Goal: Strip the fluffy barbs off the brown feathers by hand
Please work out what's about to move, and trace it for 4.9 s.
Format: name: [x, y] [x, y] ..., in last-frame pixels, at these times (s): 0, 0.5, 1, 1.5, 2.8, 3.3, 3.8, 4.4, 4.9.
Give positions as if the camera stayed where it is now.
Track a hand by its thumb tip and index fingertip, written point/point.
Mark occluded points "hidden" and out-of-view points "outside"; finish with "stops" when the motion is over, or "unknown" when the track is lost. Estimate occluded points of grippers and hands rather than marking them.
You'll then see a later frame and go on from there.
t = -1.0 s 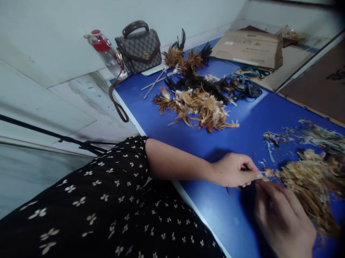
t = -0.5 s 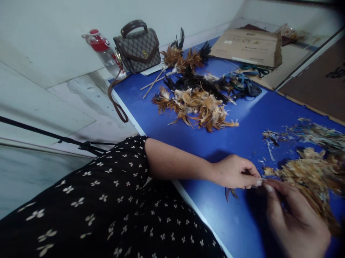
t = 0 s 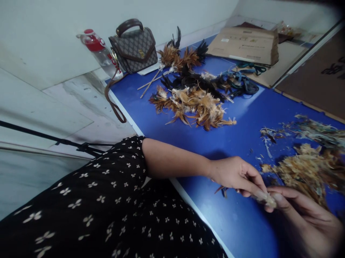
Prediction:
small bunch of long brown feathers: [252, 194] [247, 178] [250, 184] [251, 188] [256, 200] [257, 197] [255, 200] [248, 198] [249, 198]
left hand: [270, 206]/[263, 196] [274, 174]/[256, 169] [273, 182]/[258, 174] [273, 183]/[256, 171] [268, 197]/[263, 185] [266, 194]/[262, 186] [264, 192]/[261, 190] [249, 187]/[253, 188] [262, 203]/[260, 193]
right hand: [272, 197]/[270, 189] [256, 183]/[260, 179] [259, 184]/[261, 181] [258, 185]/[262, 179] unknown

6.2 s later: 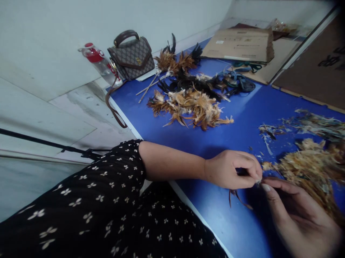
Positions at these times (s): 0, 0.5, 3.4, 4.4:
small bunch of long brown feathers: [243, 189] [248, 189] [243, 193] [252, 182]
left hand: [258, 187]/[250, 183] [258, 187]/[256, 191] [257, 181]/[254, 189] [263, 175]/[263, 168]
right hand: [262, 191]/[268, 182] [265, 192]/[272, 180] [263, 188]/[265, 189] [274, 183]/[276, 179]

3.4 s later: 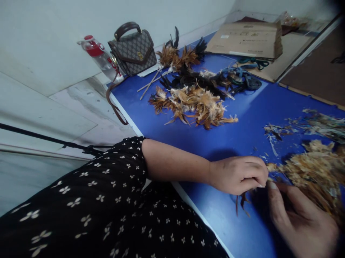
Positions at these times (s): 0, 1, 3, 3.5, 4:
small bunch of long brown feathers: [247, 195] [256, 183] hidden hidden hidden
left hand: [263, 184]/[259, 191] [268, 177]/[269, 170] [233, 141]/[239, 131] [303, 211]/[276, 197] [284, 186]/[267, 186]
right hand: [268, 191]/[269, 191] [280, 186]/[281, 181] unknown

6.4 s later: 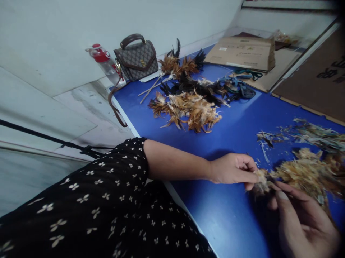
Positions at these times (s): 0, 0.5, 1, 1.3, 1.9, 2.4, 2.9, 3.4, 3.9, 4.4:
small tuft of fluffy tan-brown feathers: [262, 185] [263, 185] [263, 185] [261, 190] [278, 195] [257, 193] [256, 193] [269, 183] [265, 191] [265, 177]
left hand: [273, 190]/[255, 176] [277, 195]/[264, 179] [276, 182]/[261, 176] [274, 188]/[269, 186] [264, 148]/[250, 152] [274, 192]/[267, 186] [277, 190]/[264, 184] [278, 175]/[259, 176] [272, 197]/[261, 191] [273, 178]/[258, 172]
right hand: [277, 197]/[279, 185] [273, 194]/[279, 191] [273, 193]/[282, 187] [259, 201]/[266, 189] [281, 194]/[285, 192] [257, 199]/[264, 189] [257, 198]/[260, 191] [274, 194]/[279, 187] [264, 196]/[266, 188] [266, 190]/[274, 178]

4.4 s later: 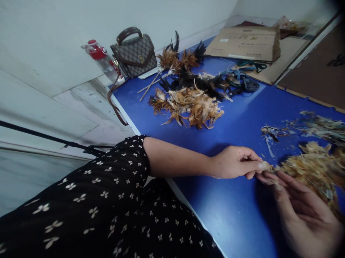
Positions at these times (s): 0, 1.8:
left hand: [279, 173]/[264, 168] [283, 178]/[267, 176]

